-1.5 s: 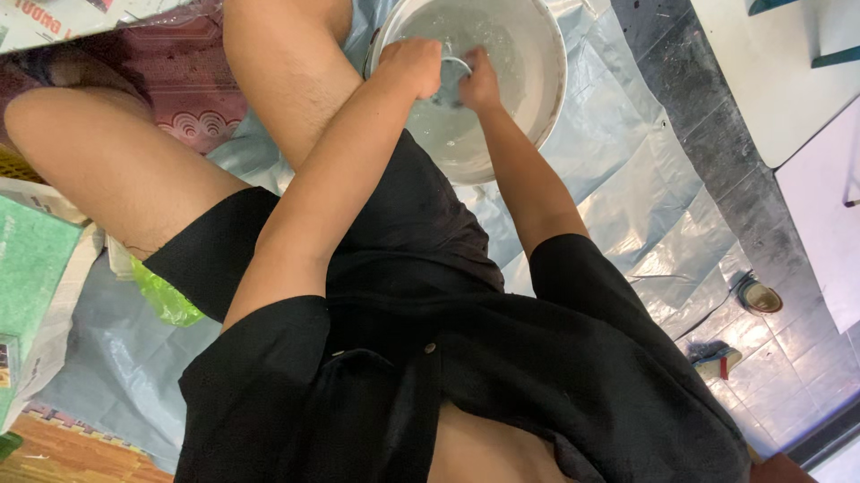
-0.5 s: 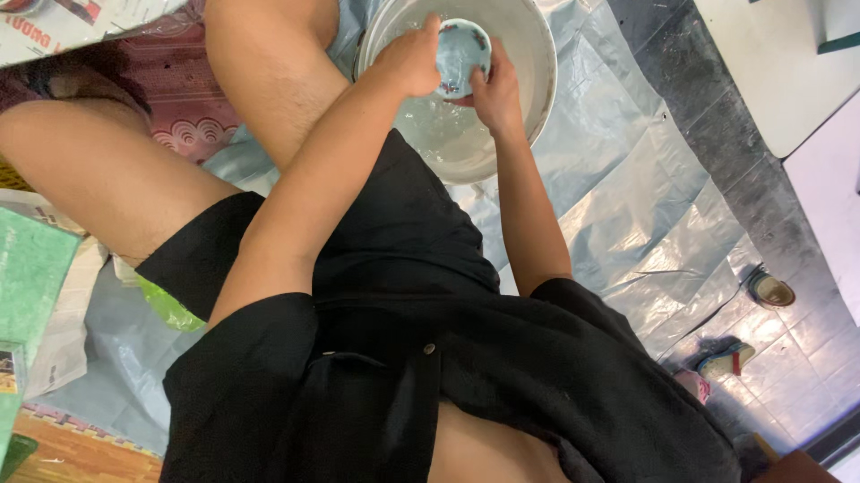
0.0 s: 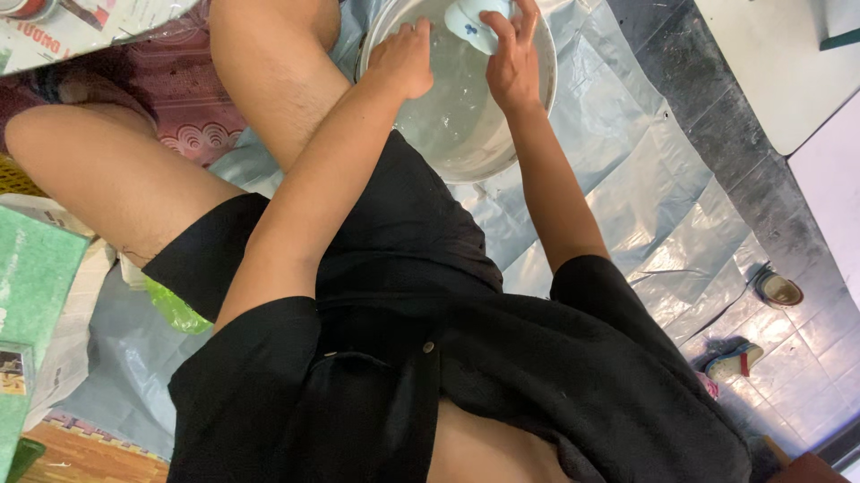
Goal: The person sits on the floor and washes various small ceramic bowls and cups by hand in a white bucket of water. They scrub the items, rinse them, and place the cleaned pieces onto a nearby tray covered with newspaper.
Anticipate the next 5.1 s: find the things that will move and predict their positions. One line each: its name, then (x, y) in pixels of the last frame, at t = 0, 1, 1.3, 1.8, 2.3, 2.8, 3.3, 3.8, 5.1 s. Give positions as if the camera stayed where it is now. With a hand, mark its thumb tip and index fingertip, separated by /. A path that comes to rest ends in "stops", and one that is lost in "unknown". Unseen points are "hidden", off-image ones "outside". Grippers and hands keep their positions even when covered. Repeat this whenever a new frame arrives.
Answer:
light blue patterned ceramic bowl: (477, 21) (451, 68) (450, 65) (496, 29) (492, 40) (517, 35) (474, 76) (440, 42) outside
left hand: (419, 73)/(420, 28) (437, 53)/(429, 28) (420, 70)/(429, 24) (422, 65)/(435, 23) (425, 63)/(435, 29) (422, 62)/(435, 29) (435, 96)/(458, 20) (423, 108)/outside outside
right hand: (504, 46)/(487, 16) (469, 50)/(466, 44) (468, 68)/(463, 37) (520, 59)/(506, 26) (516, 67)/(507, 17) (525, 60)/(544, 19) (496, 81)/(493, 43) (489, 45)/(481, 18) (21, 168)/outside

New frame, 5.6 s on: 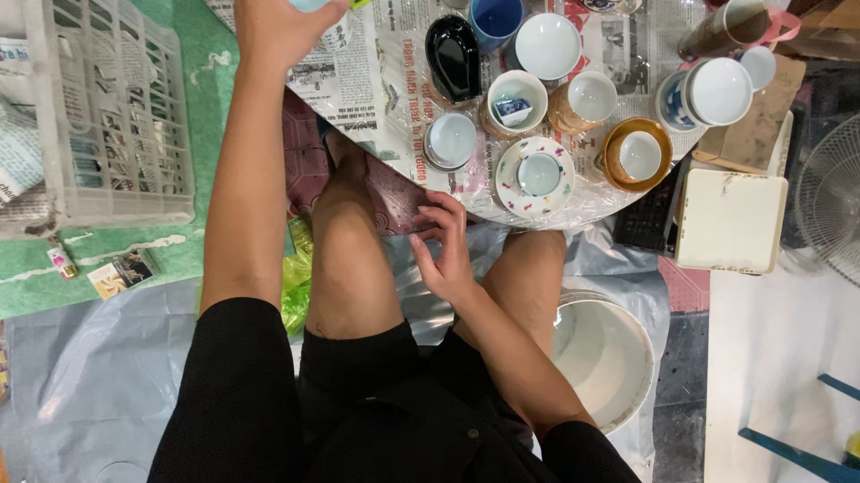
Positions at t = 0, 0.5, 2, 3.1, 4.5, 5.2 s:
blue and white ceramic cup: (451, 138) (451, 138) (515, 276) (556, 354) (612, 405) (611, 401)
left hand: (343, 10)/outside (388, 61)/(367, 27) (544, 351)/(554, 294) (601, 381)/(614, 371) (602, 422)/(647, 413) (606, 421)/(647, 412)
right hand: (415, 237)/(425, 209) (418, 233)/(431, 205) (486, 311)/(549, 267) (551, 377)/(582, 359) (619, 436)/(637, 423) (621, 431)/(618, 416)

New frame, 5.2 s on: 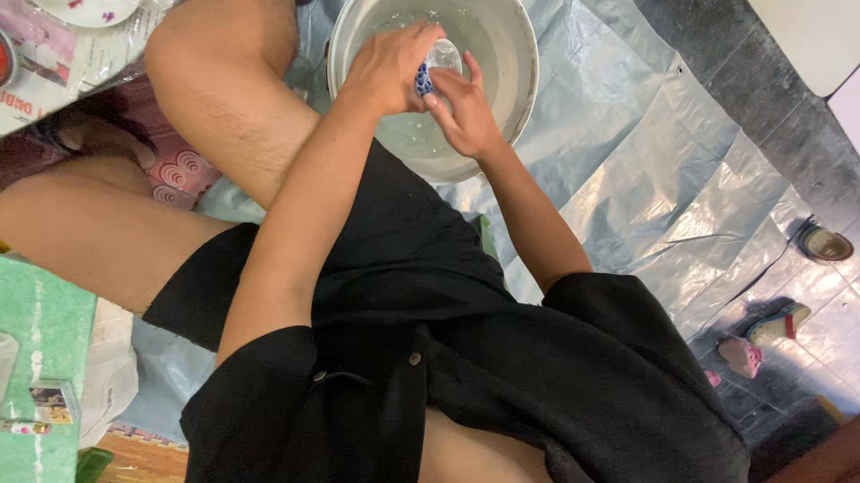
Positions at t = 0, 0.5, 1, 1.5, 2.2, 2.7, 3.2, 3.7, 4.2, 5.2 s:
blue and white ceramic cup: (437, 70) (418, 66) (416, 60) (411, 88) (414, 50) (406, 37) (442, 67) (444, 79) (416, 61) (441, 59)
left hand: (430, 100)/(440, 38) (398, 100)/(412, 33) (421, 64)/(412, 8) (411, 47)/(401, 10) (406, 39)/(398, 17) (441, 58)/(415, 59) (448, 71)/(424, 72) (405, 65)/(401, 61) (405, 39)/(402, 37) (468, 52)/(437, 70)
right hand: (432, 94)/(428, 80) (464, 61)/(441, 65) (415, 42)/(406, 51) (402, 62)/(419, 70) (399, 76)/(408, 33) (406, 80)/(404, 19) (424, 97)/(426, 47) (429, 94)/(454, 58) (407, 92)/(406, 37) (399, 84)/(415, 26)

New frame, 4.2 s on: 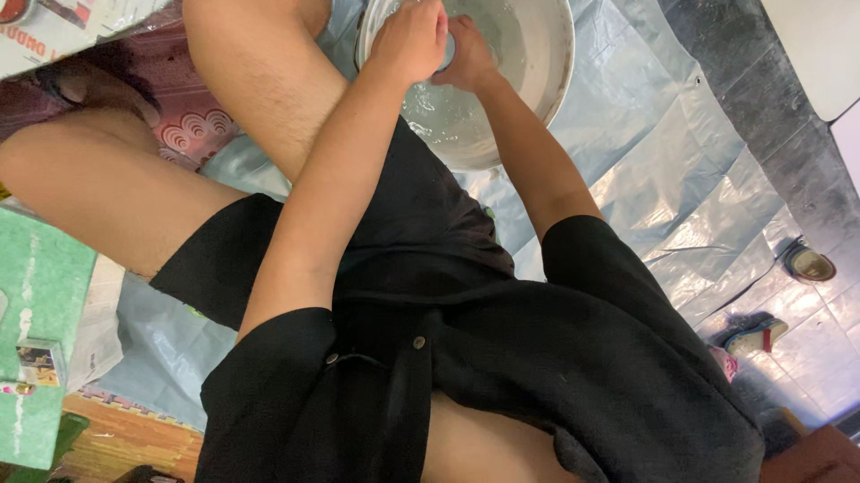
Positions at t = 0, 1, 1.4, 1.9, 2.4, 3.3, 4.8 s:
blue and white ceramic cup: (445, 50) (475, 49) (493, 48) (475, 84) (449, 55) (484, 42) (450, 34)
left hand: (441, 24)/(437, 22) (507, 43)/(471, 60) (503, 39)/(482, 42) (453, 45)/(454, 34) (442, 39)/(444, 15) (473, 75)/outside (448, 68)/outside
right hand: (432, 81)/(437, 24) (433, 70)/(457, 11) (459, 73)/(485, 20) (457, 104)/(482, 77) (436, 87)/(444, 26) (455, 75)/(474, 34) outside/(425, 15)

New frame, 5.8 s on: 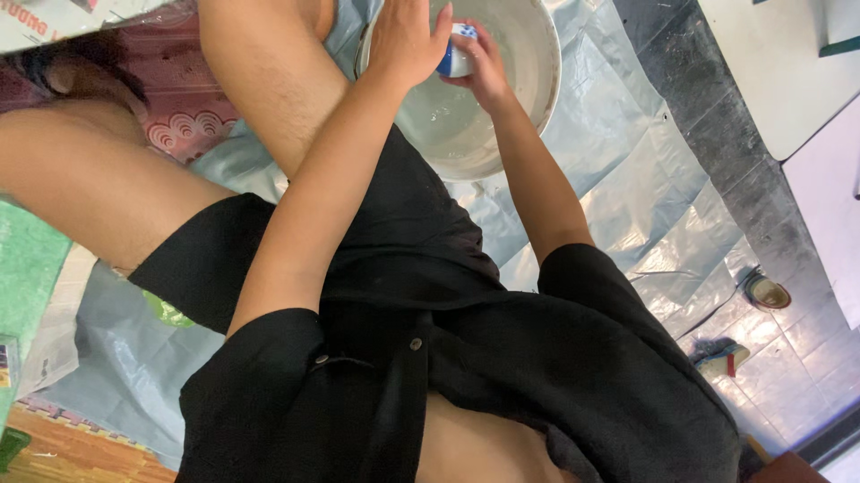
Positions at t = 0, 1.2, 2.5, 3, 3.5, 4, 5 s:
blue and white ceramic cup: (456, 50) (442, 92) (478, 59) (474, 61) (462, 66) (469, 71) (465, 75)
left hand: (451, 13)/outside (450, 72)/(453, 38) (482, 94)/(484, 23) (468, 97)/(471, 31) (455, 102)/(456, 36) (463, 105)/(467, 36) (456, 108)/(463, 42)
right hand: (460, 39)/(456, 26) (433, 119)/(447, 71) (477, 85)/(483, 60) (464, 81)/(466, 67) (519, 89)/(516, 64) (693, 155)/(717, 143) (681, 213)/(710, 219)

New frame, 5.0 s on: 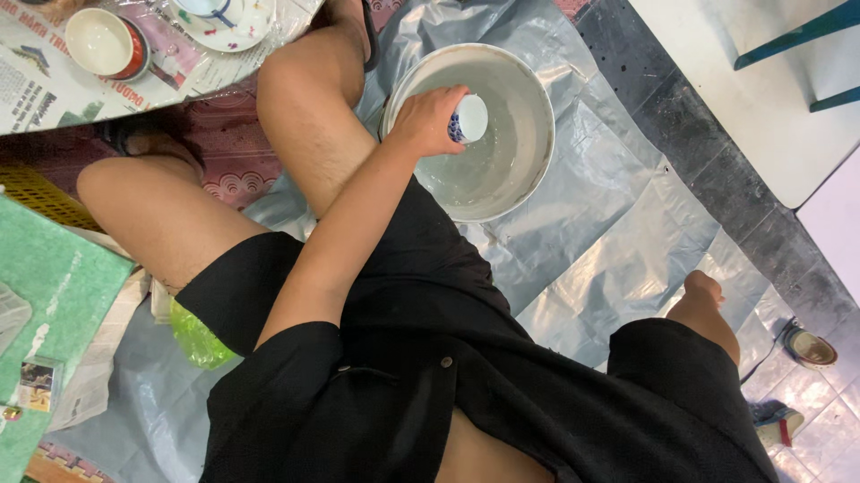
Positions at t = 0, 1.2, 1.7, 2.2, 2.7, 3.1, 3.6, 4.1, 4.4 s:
blue and white ceramic cup: (468, 119) (467, 114) (463, 106) (476, 108) (448, 145) (459, 128) (479, 100) (497, 95) (481, 107)
left hand: (460, 147)/(466, 93) (460, 145)/(470, 91) (457, 135)/(468, 80) (463, 87)/(471, 70) (460, 91)/(469, 58) (441, 85)/(463, 58) (437, 67)/(439, 53) (445, 66)/(441, 57) (464, 70)/(463, 53)
right hand: (681, 252)/(710, 259) (460, 137)/(458, 126) (462, 129)/(454, 116) (505, 87)/(471, 96) (437, 116)/(441, 109) (445, 118)/(448, 120) (505, 107)/(489, 105) (527, 96)/(511, 97) (504, 96)/(489, 103)

